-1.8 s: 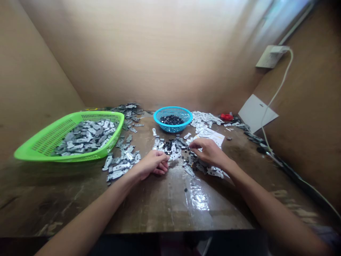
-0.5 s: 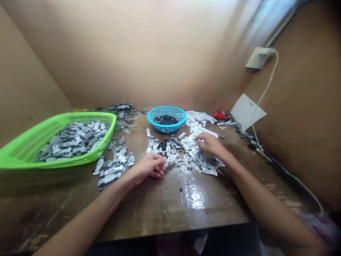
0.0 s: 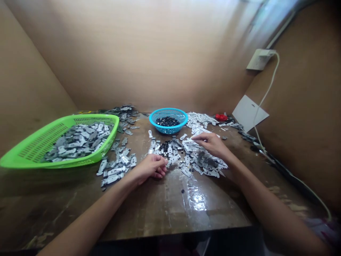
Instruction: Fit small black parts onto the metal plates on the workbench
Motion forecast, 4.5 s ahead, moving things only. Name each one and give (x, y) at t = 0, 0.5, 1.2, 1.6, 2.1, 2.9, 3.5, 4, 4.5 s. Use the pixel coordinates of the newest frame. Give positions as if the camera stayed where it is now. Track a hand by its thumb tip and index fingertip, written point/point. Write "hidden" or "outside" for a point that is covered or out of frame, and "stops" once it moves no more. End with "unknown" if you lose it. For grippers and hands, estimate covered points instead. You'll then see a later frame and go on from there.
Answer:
thin metal cover plate: (192, 138) (177, 156) (174, 160) (174, 158) (174, 160) (171, 163) hidden hidden hidden
left hand: (170, 162)/(167, 166) (171, 163)/(168, 168) (171, 163)/(168, 168) (170, 162)/(167, 166) (171, 162)/(168, 167) (174, 167)/(173, 168) (119, 143)/(120, 137) (126, 161)/(130, 157) (151, 146)/(151, 142)
right hand: (197, 142)/(193, 141) (183, 153)/(182, 152) (179, 155)/(180, 155) (180, 155)/(181, 155) (181, 158)/(180, 146) (176, 163)/(179, 165) (183, 151)/(180, 144) (175, 156)/(170, 152) (181, 154)/(179, 154)

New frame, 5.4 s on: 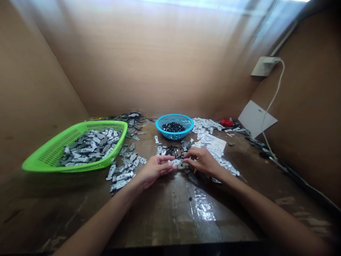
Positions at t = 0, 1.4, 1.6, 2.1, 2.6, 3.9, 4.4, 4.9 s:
left hand: (174, 165)/(174, 159) (175, 167)/(176, 160) (173, 166)/(175, 159) (175, 169)/(177, 162) (175, 169)/(176, 162) (173, 161)/(173, 165) (173, 164)/(171, 167) (169, 161)/(168, 164)
right hand: (187, 161)/(186, 160) (186, 165)/(185, 164) (186, 165)/(184, 164) (187, 161)/(187, 163) (186, 165)/(186, 165) (189, 157)/(194, 163) (188, 156)/(189, 162) (187, 161)/(186, 160)

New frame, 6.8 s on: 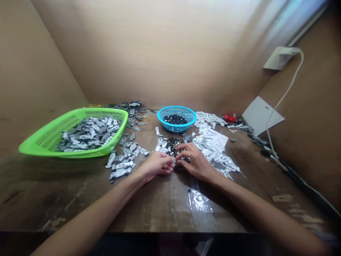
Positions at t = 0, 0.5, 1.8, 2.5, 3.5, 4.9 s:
thin metal cover plate: hidden hidden (196, 145) (187, 149) (179, 155) (177, 159)
right hand: (181, 161)/(178, 161) (193, 147)/(189, 145) (200, 147)/(199, 148) (195, 148)/(193, 147) (187, 151)/(188, 152) (184, 159)/(186, 163)

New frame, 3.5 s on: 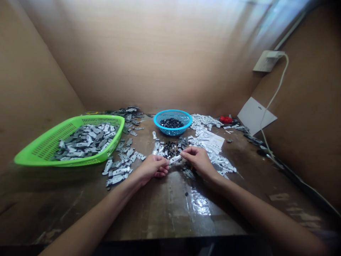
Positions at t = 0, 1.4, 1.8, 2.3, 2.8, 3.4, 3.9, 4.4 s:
metal base plate: (175, 162) (173, 164) (173, 167) (136, 130) hidden hidden hidden hidden
thin metal cover plate: (175, 159) (173, 163) (173, 166) (136, 128) hidden hidden hidden hidden
metal base plate: hidden hidden hidden hidden hidden (163, 150) (174, 165) (177, 169)
left hand: (171, 162)/(169, 166) (176, 165)/(175, 167) (177, 168)/(176, 170) (135, 132)/(137, 134) (155, 148)/(151, 147) (165, 153)/(162, 143) (172, 163)/(169, 164) (174, 168)/(170, 174)
right hand: (183, 154)/(184, 155) (179, 162)/(182, 166) (179, 164)/(183, 168) (181, 157)/(178, 150) (184, 155)/(180, 150) (180, 160)/(177, 153) (182, 163)/(176, 160) (182, 156)/(180, 155)

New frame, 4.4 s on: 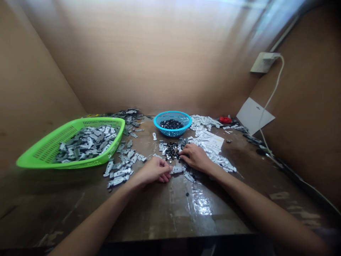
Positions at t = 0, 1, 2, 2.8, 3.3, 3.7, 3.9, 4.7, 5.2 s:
metal base plate: (177, 169) (177, 168) (177, 168) (177, 166) (174, 161) (174, 160) (172, 158) (168, 152) (169, 154)
left hand: (175, 169)/(171, 174) (174, 167)/(170, 172) (174, 167)/(171, 172) (173, 165)/(170, 171) (170, 160)/(168, 166) (170, 160)/(167, 166) (169, 158)/(165, 164) (165, 154)/(163, 158) (166, 155)/(163, 160)

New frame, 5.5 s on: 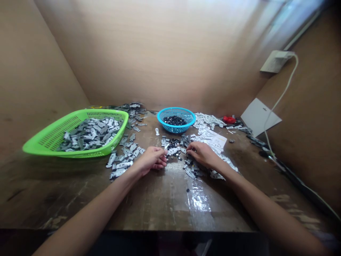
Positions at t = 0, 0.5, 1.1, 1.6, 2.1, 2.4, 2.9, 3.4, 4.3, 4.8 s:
metal base plate: (173, 151) (176, 159) (174, 159) (176, 157) stops
small black part: (187, 151) (179, 153) (173, 156) hidden hidden hidden hidden hidden hidden hidden
thin metal cover plate: hidden hidden hidden hidden hidden (198, 138) (188, 146) (181, 156) (178, 158) (178, 156)
left hand: (170, 152)/(166, 156) (174, 159)/(170, 164) stops
right hand: (189, 152)/(188, 152) (184, 154)/(180, 154) (180, 161)/(177, 141) (200, 142)/(197, 141) (197, 146)/(196, 147) (200, 139)/(200, 139) (194, 145)/(193, 144) (187, 153)/(187, 153) (185, 155)/(185, 155) (185, 154)/(184, 152)

